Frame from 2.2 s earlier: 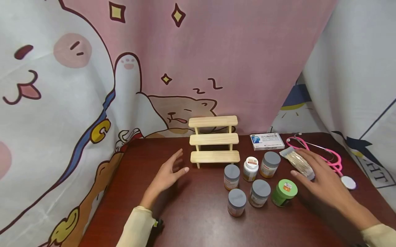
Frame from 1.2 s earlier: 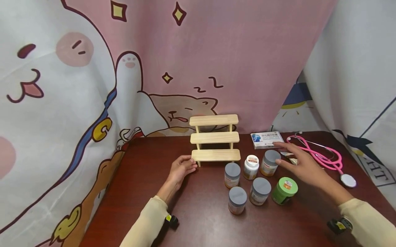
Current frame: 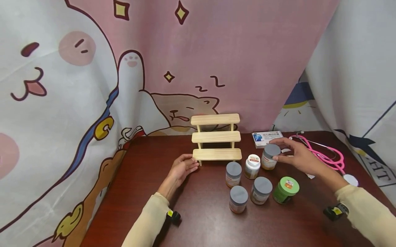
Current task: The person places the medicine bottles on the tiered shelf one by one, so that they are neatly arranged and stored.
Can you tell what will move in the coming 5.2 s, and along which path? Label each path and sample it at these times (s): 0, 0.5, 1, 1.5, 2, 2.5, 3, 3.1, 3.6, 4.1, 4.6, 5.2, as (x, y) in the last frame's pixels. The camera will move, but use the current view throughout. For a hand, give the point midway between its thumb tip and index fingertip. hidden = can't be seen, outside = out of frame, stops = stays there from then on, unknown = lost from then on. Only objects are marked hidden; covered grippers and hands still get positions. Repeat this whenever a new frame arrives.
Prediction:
grey-lidded medicine bottle: (270, 157) (262, 132) (241, 114) (221, 104) (205, 109) (199, 109) stops
right hand: (276, 150) (267, 124) (245, 105) (226, 94) (209, 99) (201, 100) (201, 101) (203, 102) (224, 117) (264, 136) (285, 168) (292, 186)

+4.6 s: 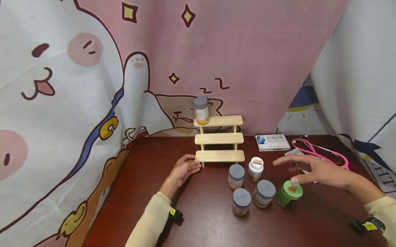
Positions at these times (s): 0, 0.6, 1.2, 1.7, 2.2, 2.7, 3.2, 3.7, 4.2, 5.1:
green medicine bottle: (290, 193) (290, 193) (289, 191) (292, 166) (272, 132) (237, 116) (222, 109) (219, 110) stops
right hand: (289, 171) (295, 189) (295, 188) (298, 161) (276, 128) (240, 109) (224, 104) (221, 104) (223, 108) (246, 134)

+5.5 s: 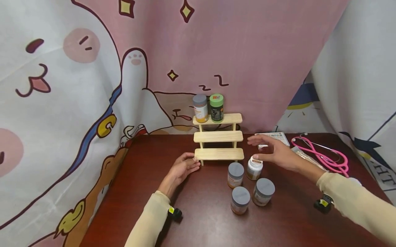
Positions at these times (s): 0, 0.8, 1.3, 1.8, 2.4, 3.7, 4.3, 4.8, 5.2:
white medicine bottle: (254, 168) (254, 167) (254, 167) (255, 157) (253, 127) (235, 108) stops
right hand: (254, 148) (257, 162) (257, 161) (259, 151) (259, 120) (239, 103) (239, 101) stops

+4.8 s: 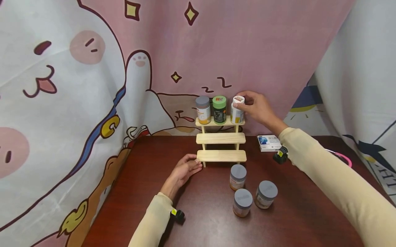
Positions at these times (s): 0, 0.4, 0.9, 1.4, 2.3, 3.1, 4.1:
grey-lidded medicine bottle: (266, 194) (266, 194) (266, 194) (266, 194) (266, 194) (265, 193) (259, 151)
right hand: (240, 101) (241, 101) (251, 112) (256, 138) (270, 186) (270, 189) (261, 147)

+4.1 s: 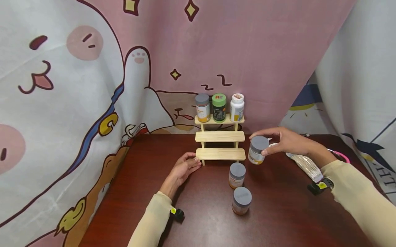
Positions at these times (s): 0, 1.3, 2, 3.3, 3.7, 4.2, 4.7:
grey-lidded medicine bottle: (258, 150) (217, 130) (207, 128) stops
right hand: (260, 145) (218, 125) (209, 122) (209, 121) (212, 125) (225, 147) (241, 163)

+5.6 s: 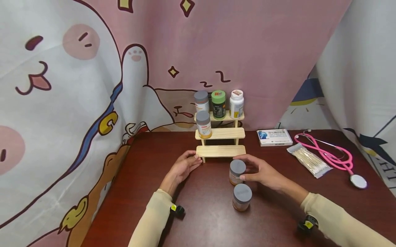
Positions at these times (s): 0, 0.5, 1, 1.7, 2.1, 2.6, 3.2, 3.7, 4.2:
grey-lidded medicine bottle: (237, 172) (238, 172) (237, 171) (227, 156) (222, 141) (219, 127) stops
right hand: (242, 168) (240, 168) (240, 167) (230, 151) (225, 135) (221, 121) (221, 117) stops

